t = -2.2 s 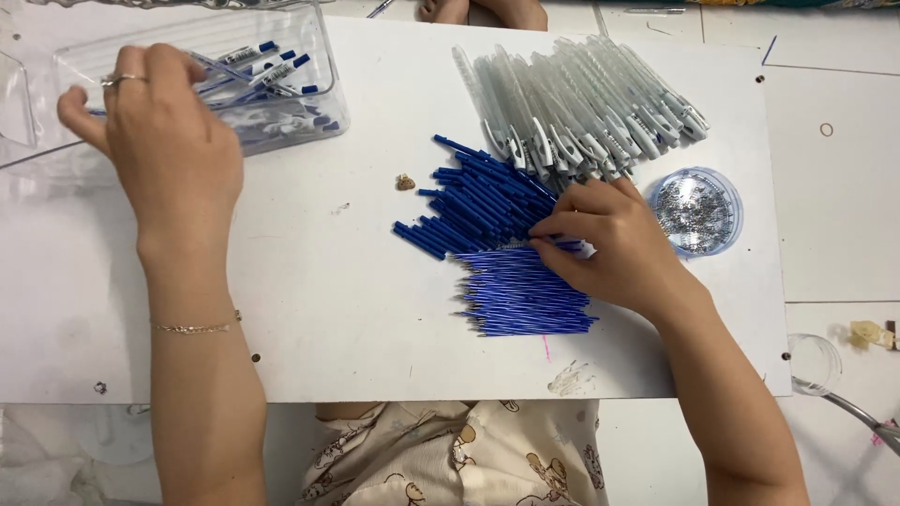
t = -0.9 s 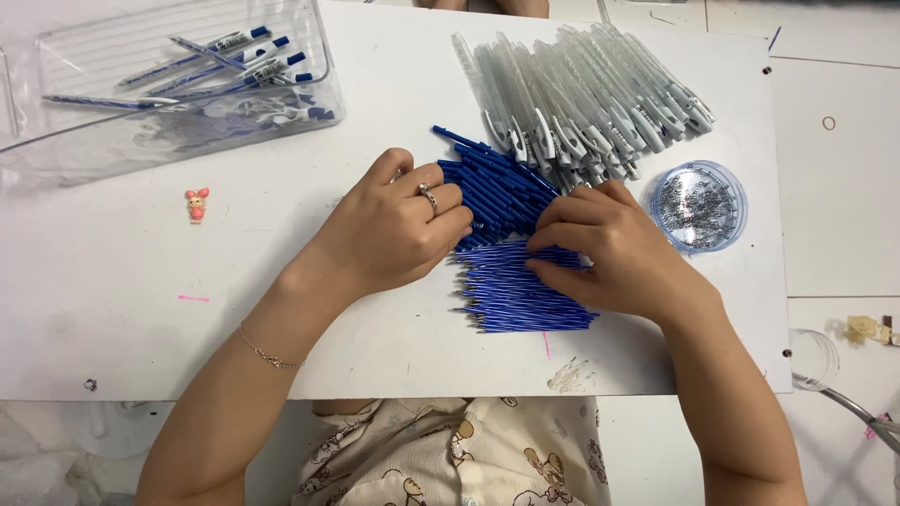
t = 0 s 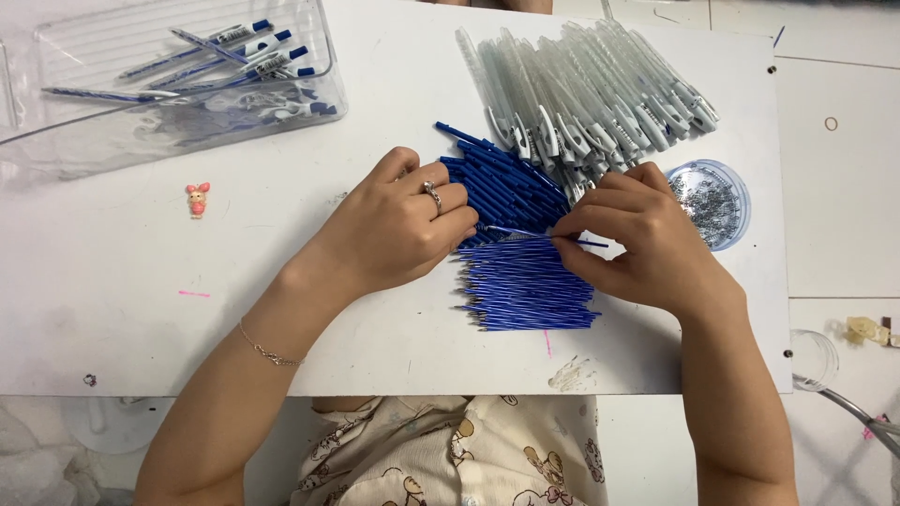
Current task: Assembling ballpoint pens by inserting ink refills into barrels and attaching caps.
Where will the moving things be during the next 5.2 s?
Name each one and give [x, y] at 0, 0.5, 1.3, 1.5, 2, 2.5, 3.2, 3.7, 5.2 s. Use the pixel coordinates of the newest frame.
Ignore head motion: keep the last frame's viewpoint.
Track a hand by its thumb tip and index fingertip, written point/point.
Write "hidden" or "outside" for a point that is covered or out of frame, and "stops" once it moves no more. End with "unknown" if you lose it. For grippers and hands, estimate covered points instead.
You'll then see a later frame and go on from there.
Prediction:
thin blue ink refill: [548, 236] [543, 247] [569, 220] [587, 199] [566, 198] [590, 186] hidden hidden hidden
clear pen barrel with white clip: [482, 86] [482, 86] [498, 83] [475, 103] [432, 149] [443, 158] [424, 137] [420, 133] [247, 78]
dark blue pen plunger cap: hidden hidden hidden hidden hidden hidden [504, 217] [549, 148] hidden
left hand: [474, 216]/[462, 218] [503, 230]/[498, 228] [520, 105]/[530, 96] [488, 109]/[515, 103] [470, 172]/[495, 158] [453, 166]/[504, 151] [443, 144]/[483, 129] [431, 139]/[477, 127] [360, 71]/[373, 64]
right hand: [558, 233]/[560, 240] [539, 246]/[541, 251] [580, 227]/[578, 226] [600, 207]/[597, 205] [580, 203]/[572, 202] [558, 232]/[714, 146] [490, 207]/[496, 207] [580, 149]/[583, 151] [529, 244]/[526, 245]

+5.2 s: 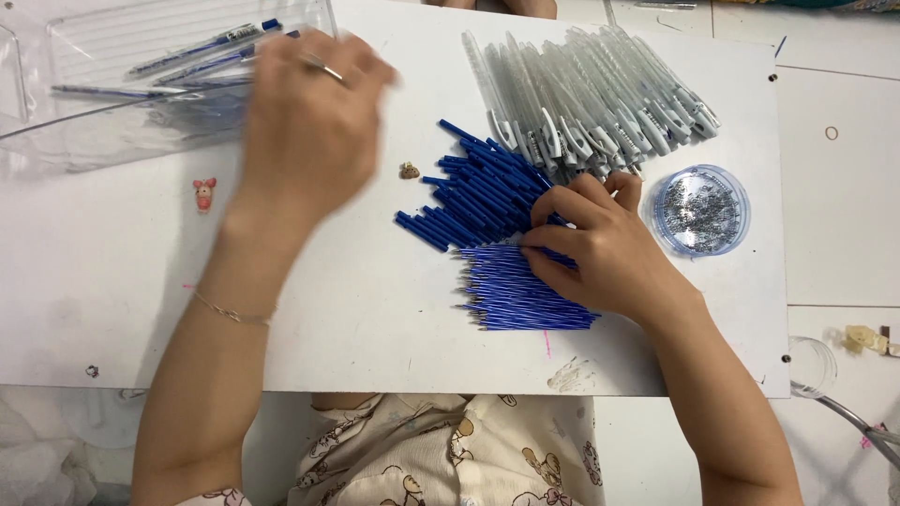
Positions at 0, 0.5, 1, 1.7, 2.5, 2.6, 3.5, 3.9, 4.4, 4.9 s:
thin blue ink refill: hidden hidden hidden hidden [536, 249] [538, 248] [494, 166] [488, 170] [505, 186] [657, 170]
small metal spring: hidden hidden hidden [558, 191] [629, 174] [617, 180] [558, 215] [536, 230] [537, 227] [586, 224]
left hand: [370, 75]/[383, 68] [483, 245]/[479, 251] [486, 242]/[484, 246] [492, 246]/[491, 245] [515, 262]/[515, 246] [513, 254]/[518, 242] [510, 212]/[517, 203] [511, 209]/[518, 196] [519, 230]/[534, 200] [464, 216]/[484, 198]
right hand: [531, 248]/[529, 249] [532, 260]/[532, 252] [563, 222]/[562, 223] [569, 210]/[559, 200] [627, 190]/[633, 175] [617, 195]/[621, 183] [564, 232]/[566, 220] [545, 246]/[543, 235] [541, 228]/[529, 217] [604, 213]/[605, 203]

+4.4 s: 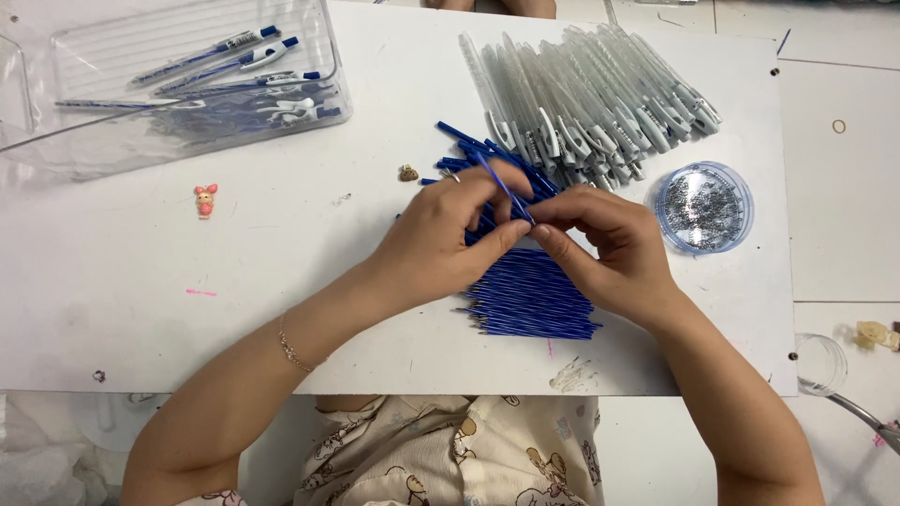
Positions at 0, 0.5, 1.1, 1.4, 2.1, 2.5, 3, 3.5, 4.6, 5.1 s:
thin blue ink refill: [501, 184] [653, 165] [672, 144] [674, 164] [666, 181] [651, 192] hidden hidden hidden hidden
small metal spring: [534, 225] [584, 221] [601, 209] [584, 205] [573, 193] hidden hidden hidden hidden hidden
clear pen barrel with white clip: [485, 90] [485, 90] [485, 83] [438, 76] [479, 200] [484, 208] [466, 174] [455, 163] [454, 175] [391, 93]
dark blue pen plunger cap: hidden hidden hidden hidden hidden hidden [537, 214] [528, 216] [562, 187] [484, 100]
left hand: [515, 228]/[530, 198] [462, 216]/[482, 197] [435, 95]/[484, 77] [431, 72]/[448, 74] [472, 208]/[500, 191] [473, 217]/[507, 195] [466, 181]/[484, 179] [446, 165]/[470, 160] [462, 172]/[475, 163] [395, 86]/[398, 78]
right hand: [538, 226]/[526, 215] [601, 210]/[602, 200] [620, 206]/[632, 177] [607, 204]/[625, 182] [591, 199]/[616, 183] [571, 211]/[592, 197] [534, 221]/[539, 204] [517, 213]/[527, 207] [578, 185]/[589, 194] [532, 216]/[534, 180]

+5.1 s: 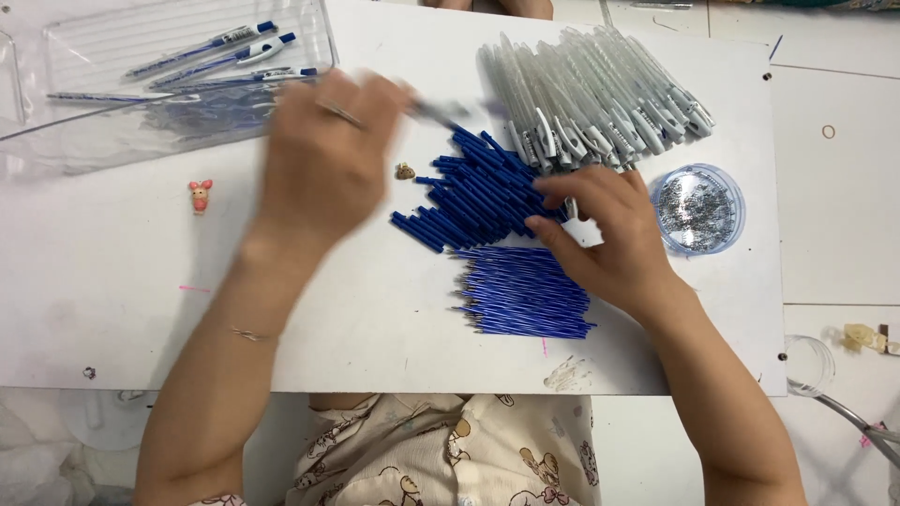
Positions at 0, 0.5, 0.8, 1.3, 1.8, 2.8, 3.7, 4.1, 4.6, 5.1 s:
clear pen barrel with white clip: [394, 101] [246, 94] hidden hidden hidden hidden hidden hidden hidden hidden
thin blue ink refill: hidden hidden [514, 248] [524, 256] [544, 230] [548, 229] [616, 167] [589, 171] [576, 187] [464, 109]
clear pen barrel with white clip: hidden hidden hidden [508, 108] [508, 108] [508, 108] [523, 104] [449, 134] [452, 178] [376, 120]
left hand: [397, 93]/[400, 85] [246, 78]/[272, 48] [485, 226]/[488, 201] [474, 199]/[459, 208] [482, 207]/[461, 213] [473, 206]/[464, 208] [498, 137]/[491, 139] [479, 120]/[483, 124] [500, 174]/[503, 173] [403, 111]/[422, 111]
right hand: [532, 223]/[534, 187] [501, 242]/[505, 236] [514, 254]/[512, 248] [526, 260]/[525, 252] [563, 228]/[565, 236] [575, 239]/[571, 240] [610, 192]/[603, 188] [610, 174]/[597, 173] [596, 180]/[570, 178] [511, 225]/[514, 209]

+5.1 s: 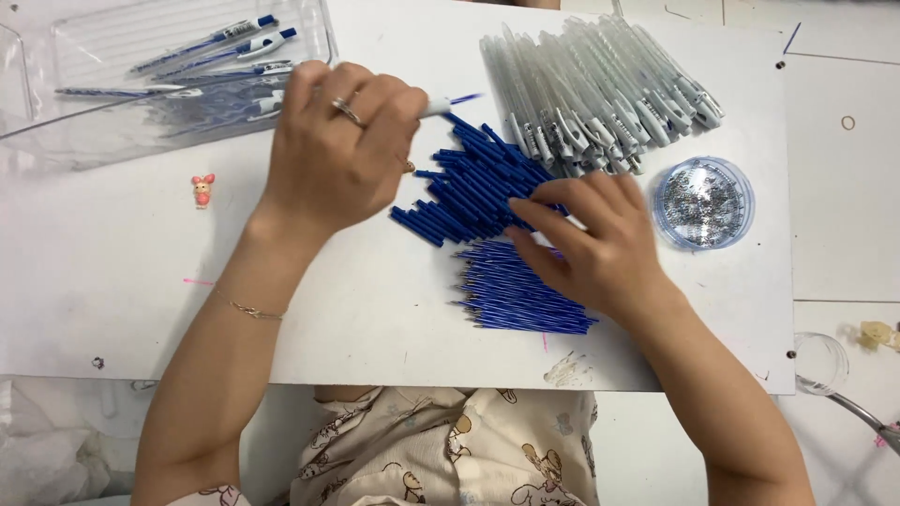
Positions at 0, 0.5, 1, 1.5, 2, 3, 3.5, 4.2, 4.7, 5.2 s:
clear pen barrel with white clip: [371, 112] [402, 155] [406, 158] [416, 166] [437, 218] [174, 47] [232, 77] [232, 77] [232, 77] hidden
dark blue pen plunger cap: hidden [505, 213] [543, 167] [538, 191] [545, 227] hidden hidden hidden hidden hidden
thin blue ink refill: hidden hidden hidden hidden hidden hidden [523, 280] [612, 181] [616, 159] [580, 245]
clear pen barrel with white clip: hidden hidden hidden hidden hidden hidden hidden hidden [604, 123] [475, 214]
left hand: [400, 103]/[419, 103] [439, 146]/[452, 143] [450, 152]/[454, 148] [457, 161]/[466, 155] [514, 223]/[516, 225] [215, 32]/[238, 32] [417, 137]/[419, 134] [437, 184]/[444, 185] [435, 176]/[457, 173] [484, 197]/[486, 182]
right hand: [511, 219]/[514, 202] [498, 214]/[505, 211] [577, 181]/[585, 178] [559, 192]/[562, 194] [530, 223]/[536, 225] [526, 278]/[526, 271] [522, 284]/[520, 278] [616, 188]/[607, 176] [593, 151]/[613, 128] [549, 226]/[543, 217]

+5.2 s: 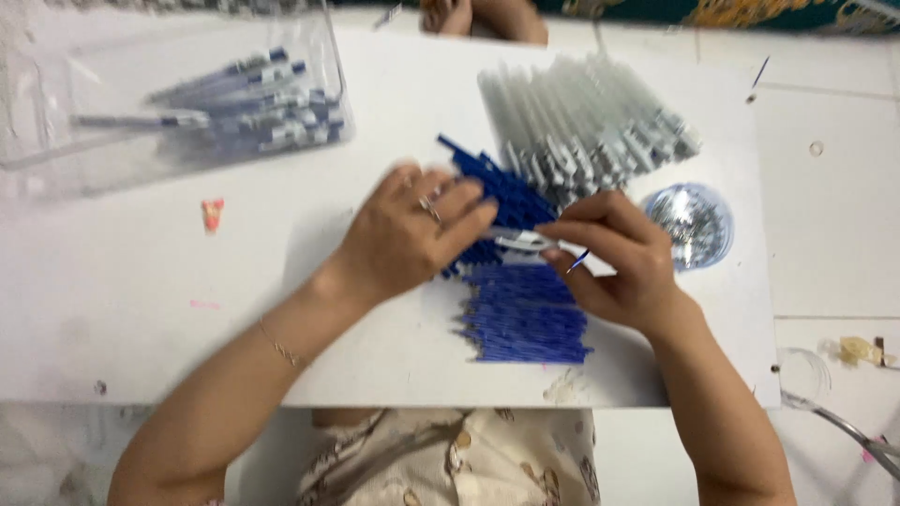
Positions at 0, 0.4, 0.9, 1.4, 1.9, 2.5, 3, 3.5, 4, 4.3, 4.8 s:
thin blue ink refill: [578, 261] [722, 190] [713, 213] [717, 211] [743, 206] [773, 210] [760, 205] [772, 199] [627, 237] [606, 229] [624, 234]
clear pen barrel with white clip: [478, 231] [470, 205] [469, 214] [469, 214] [467, 217] stops
clump of small metal springs: hidden hidden hidden [687, 217] [706, 214] [722, 212] [710, 203] [716, 203] [585, 238] [567, 242] [560, 253]
left hand: [487, 214]/[489, 201] [476, 197]/[463, 191] [481, 208]/[469, 200] [478, 208]/[468, 198] [478, 213]/[466, 203] [479, 213]/[467, 206] stops
right hand: [548, 243]/[543, 234] [716, 217]/[724, 196] [693, 217]/[699, 202] [703, 231]/[709, 202] [724, 221]/[729, 195] [740, 223]/[745, 196] [730, 211]/[730, 189] [731, 207]/[735, 181] [595, 233]/[593, 215] [579, 238]/[577, 227] [595, 231]/[586, 221]

